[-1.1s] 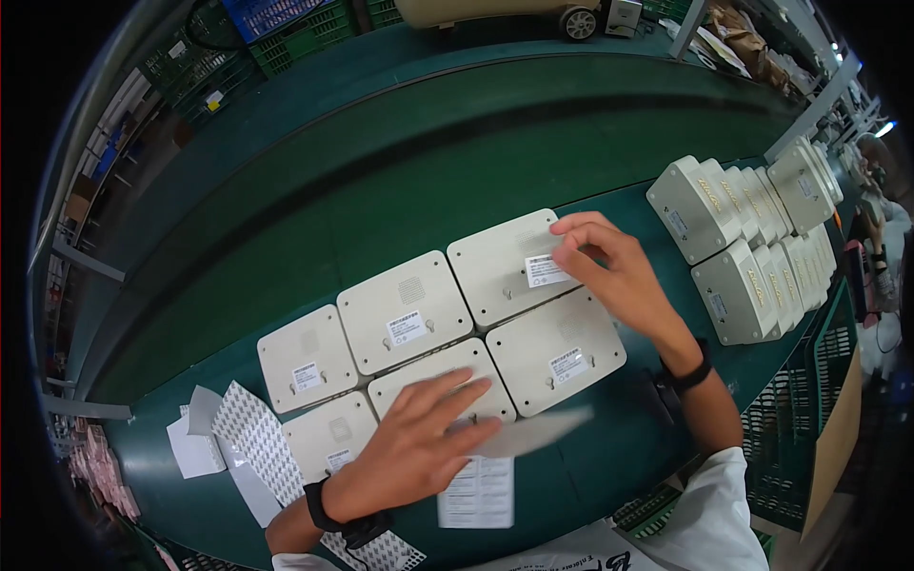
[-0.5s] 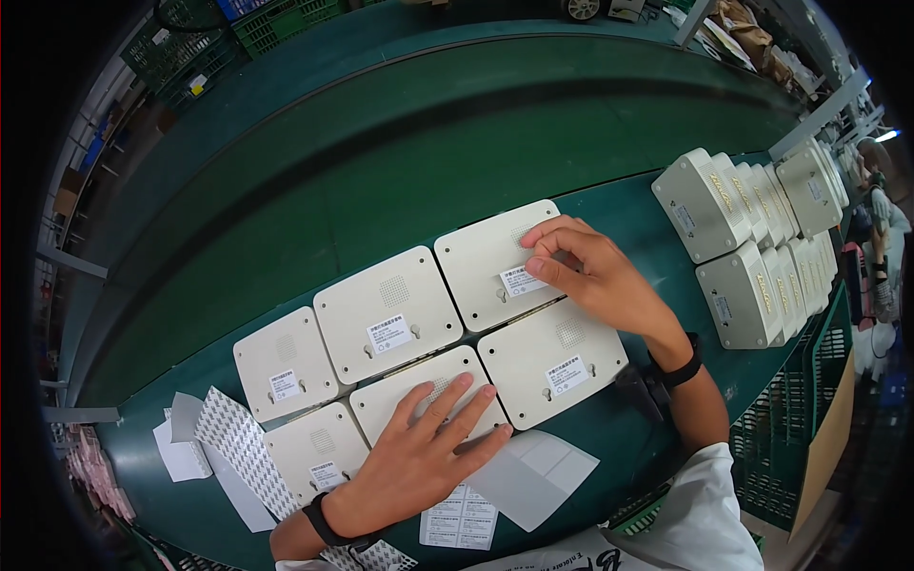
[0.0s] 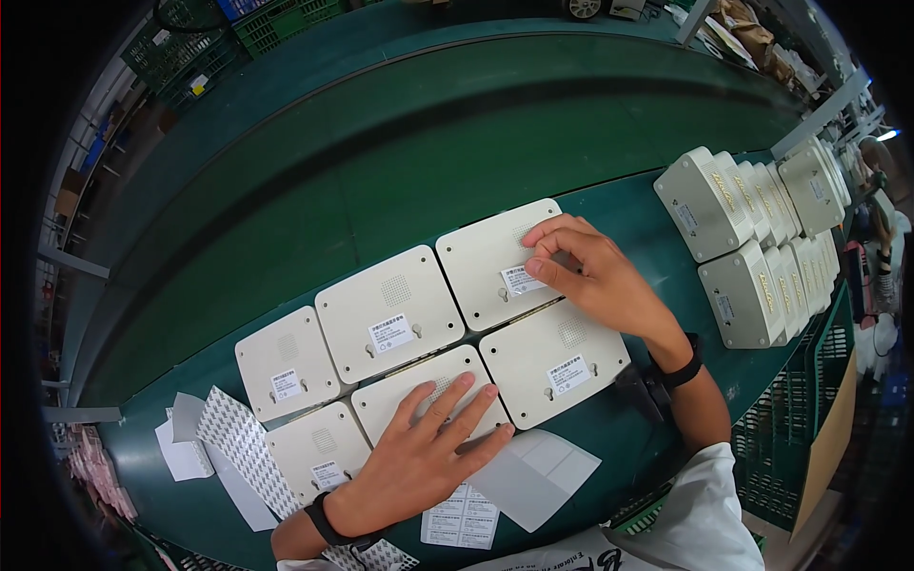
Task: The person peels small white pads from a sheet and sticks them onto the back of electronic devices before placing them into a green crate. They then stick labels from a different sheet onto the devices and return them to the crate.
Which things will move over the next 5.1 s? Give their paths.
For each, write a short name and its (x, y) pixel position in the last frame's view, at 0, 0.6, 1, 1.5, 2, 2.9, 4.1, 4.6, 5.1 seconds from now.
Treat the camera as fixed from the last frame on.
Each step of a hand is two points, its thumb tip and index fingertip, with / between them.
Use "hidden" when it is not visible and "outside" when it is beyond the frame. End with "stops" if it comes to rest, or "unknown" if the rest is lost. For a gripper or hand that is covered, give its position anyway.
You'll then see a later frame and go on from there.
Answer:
sheet of printed labels: (494, 488) (494, 488) (494, 488) (471, 528) (531, 485) (686, 377) stops
left hand: (461, 452)/(502, 434) (456, 445)/(503, 427) (452, 480)/(506, 458) (453, 570)/(461, 545) (468, 563)/(476, 545) (393, 487)/(369, 451) outside/(768, 569) outside outside
right hand: (533, 266)/(541, 268) (530, 263)/(542, 261) (534, 275)/(552, 259) (555, 267)/(558, 237) (563, 515)/(548, 487) (593, 400)/(591, 365) outside outside outside

